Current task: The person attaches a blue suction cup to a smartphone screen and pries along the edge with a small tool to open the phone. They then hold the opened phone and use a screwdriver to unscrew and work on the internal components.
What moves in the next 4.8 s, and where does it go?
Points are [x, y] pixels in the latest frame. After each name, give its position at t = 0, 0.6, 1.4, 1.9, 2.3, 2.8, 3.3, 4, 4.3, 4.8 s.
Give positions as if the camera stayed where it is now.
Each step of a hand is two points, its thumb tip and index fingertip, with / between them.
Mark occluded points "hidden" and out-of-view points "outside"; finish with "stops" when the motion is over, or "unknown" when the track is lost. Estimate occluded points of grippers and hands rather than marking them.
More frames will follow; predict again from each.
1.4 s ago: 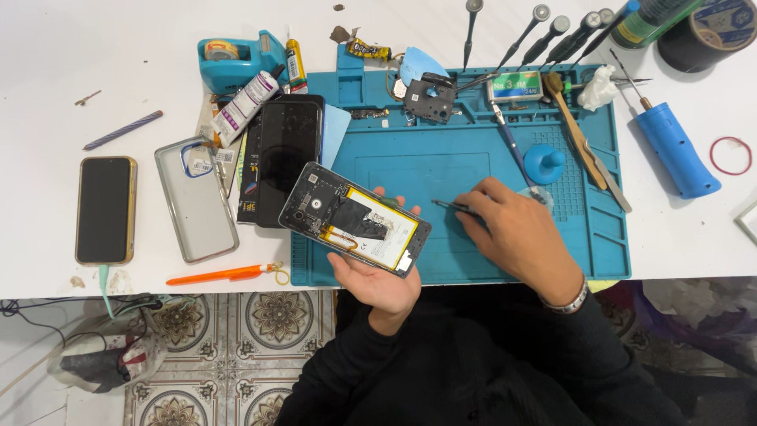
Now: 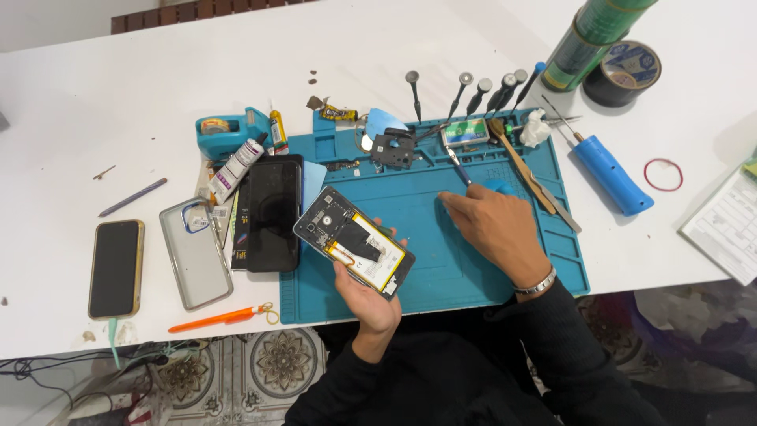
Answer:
opened smartphone with exposed battery: [354, 243] [350, 245] [352, 244] [356, 242] [368, 241] [384, 240] [389, 245] [396, 242] stops
gray precision screwdriver: hidden [460, 194] [466, 209] [454, 206] [455, 229] [428, 231] [425, 225] [428, 212] [438, 212] [438, 210]
left hand: [334, 264]/[354, 222] [330, 259]/[351, 220] [336, 258]/[355, 219] [331, 259]/[359, 219] [341, 256]/[377, 218] [359, 259]/[396, 232] [372, 271]/[399, 230] [392, 261]/[399, 219] [390, 261]/[403, 221] [386, 262]/[403, 224]
right hand: [451, 209]/[446, 199] [461, 203]/[458, 173] [457, 212]/[444, 181] [461, 214]/[463, 191] [465, 232]/[470, 218] [435, 236]/[444, 221] [434, 226]/[439, 216] [422, 233]/[413, 192] [431, 234]/[425, 192] [436, 233]/[433, 192]

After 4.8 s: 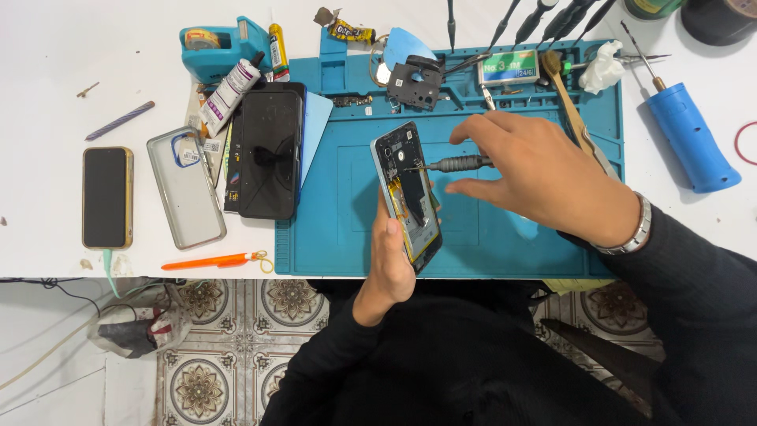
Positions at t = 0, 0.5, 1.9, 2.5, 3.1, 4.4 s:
opened smartphone with exposed battery: [408, 196] [402, 196] [410, 201] [418, 202] [434, 207] [441, 214]
gray precision screwdriver: [461, 163] [481, 149] [468, 147] [473, 145] [480, 144] [499, 132]
left hand: [391, 220]/[418, 176] [385, 217]/[404, 170] [401, 234]/[414, 173] [417, 244]/[417, 173] [437, 265]/[428, 180] [446, 258]/[438, 188]
right hand: [455, 192]/[457, 140] [473, 165]/[488, 145] [461, 162]/[469, 141] [462, 157]/[470, 135] [466, 154]/[477, 134] [467, 153]/[491, 150]

